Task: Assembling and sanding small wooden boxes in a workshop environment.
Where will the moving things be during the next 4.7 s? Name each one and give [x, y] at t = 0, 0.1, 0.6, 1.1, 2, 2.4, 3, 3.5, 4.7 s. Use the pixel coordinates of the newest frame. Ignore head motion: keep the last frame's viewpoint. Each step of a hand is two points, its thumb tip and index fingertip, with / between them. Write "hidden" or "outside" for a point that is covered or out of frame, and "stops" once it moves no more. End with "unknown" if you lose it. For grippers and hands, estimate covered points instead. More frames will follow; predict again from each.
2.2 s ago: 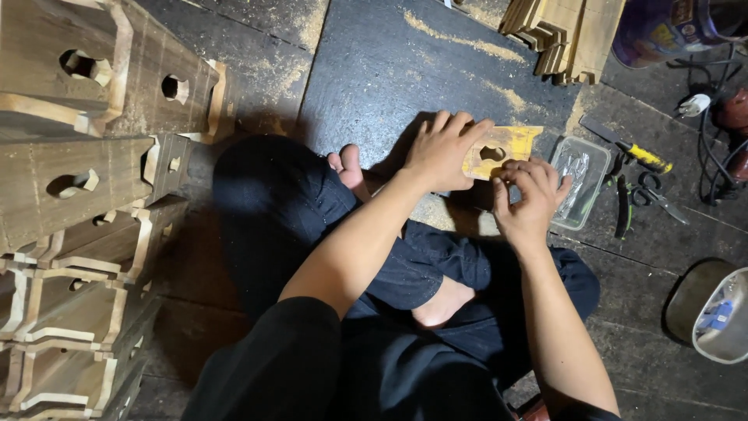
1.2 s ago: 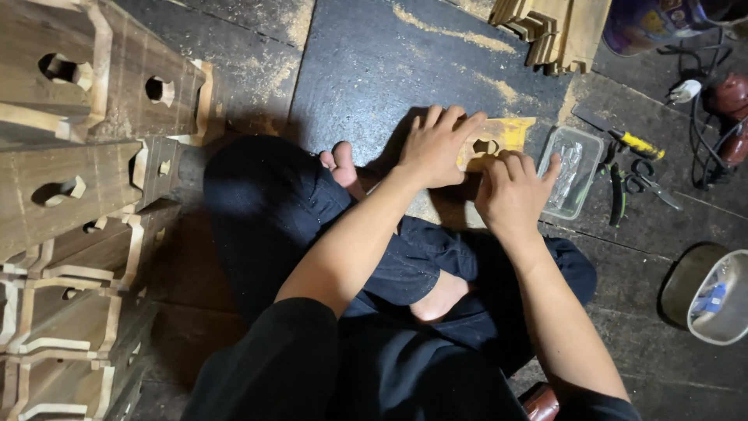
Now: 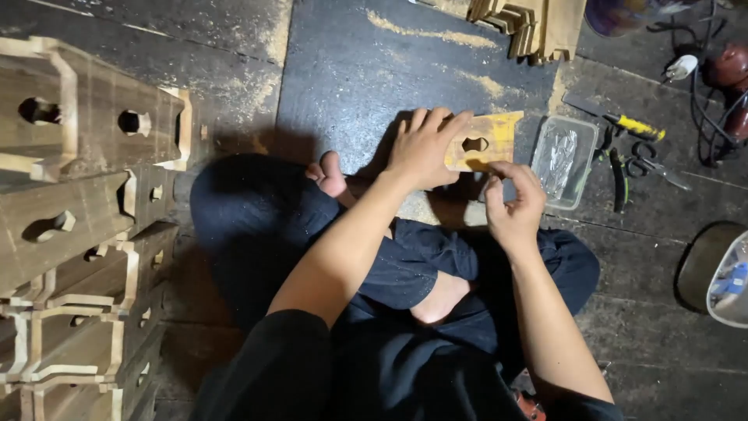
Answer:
small red-handled hammer: hidden hidden hidden hidden hidden hidden [606, 335] [505, 207] [516, 205]
left hand: [454, 176]/[470, 118] [454, 176]/[469, 117] [454, 175]/[468, 116] [448, 169]/[467, 117] [465, 180]/[473, 136] [473, 170]/[473, 170] [474, 170]/[471, 175] [468, 167]/[470, 167] [452, 172]/[474, 142]
right hand: [494, 177]/[490, 169] [495, 178]/[488, 167] [484, 177]/[504, 140] [486, 172]/[481, 138] [534, 210]/[556, 186] [532, 321]/[541, 312] [588, 329]/[600, 327] [502, 233]/[513, 205] [507, 225]/[520, 199]

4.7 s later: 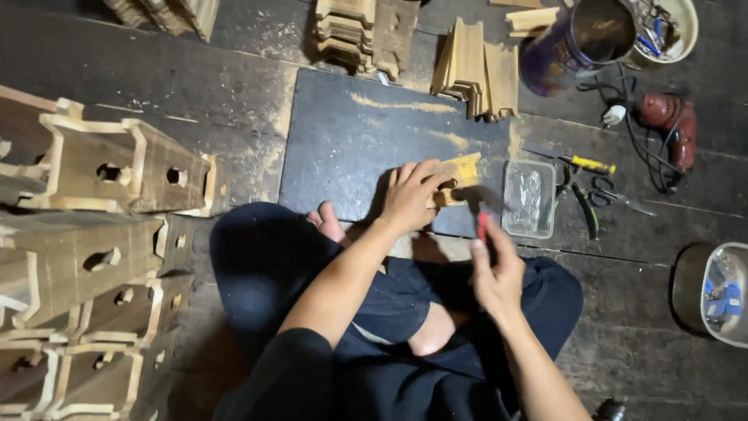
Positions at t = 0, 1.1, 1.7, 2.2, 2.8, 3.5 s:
small wooden box with keyhole cutout: [448, 181] [446, 175] [455, 182] [523, 266] outside outside
small red-handled hammer: [482, 219] [468, 216] [595, 324] [544, 370] [544, 370] hidden
left hand: [432, 205]/[447, 177] [434, 205]/[433, 166] [447, 210]/[447, 160] [493, 299]/[493, 222] outside/[561, 420] outside
right hand: [479, 238]/[487, 216] [469, 244]/[471, 224] [580, 331]/[601, 318] [566, 357]/[585, 347] outside/[617, 370] [627, 418]/[562, 387]

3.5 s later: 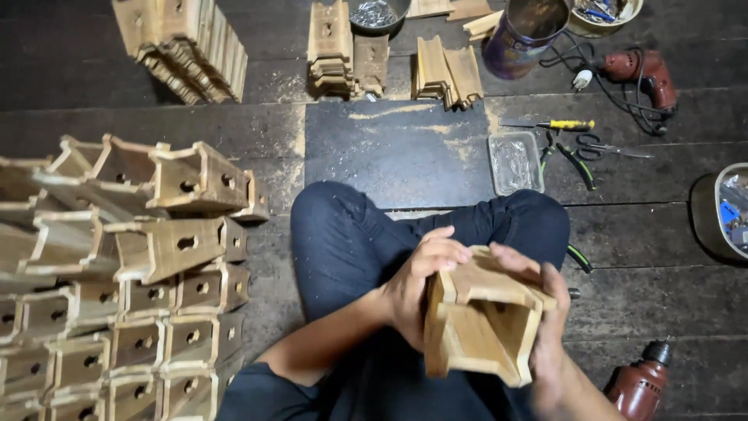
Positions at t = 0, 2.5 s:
small wooden box with keyhole cutout: [484, 316] outside
left hand: [451, 354]/[453, 269] outside
right hand: [551, 267]/[504, 260] [456, 194]/[468, 169]

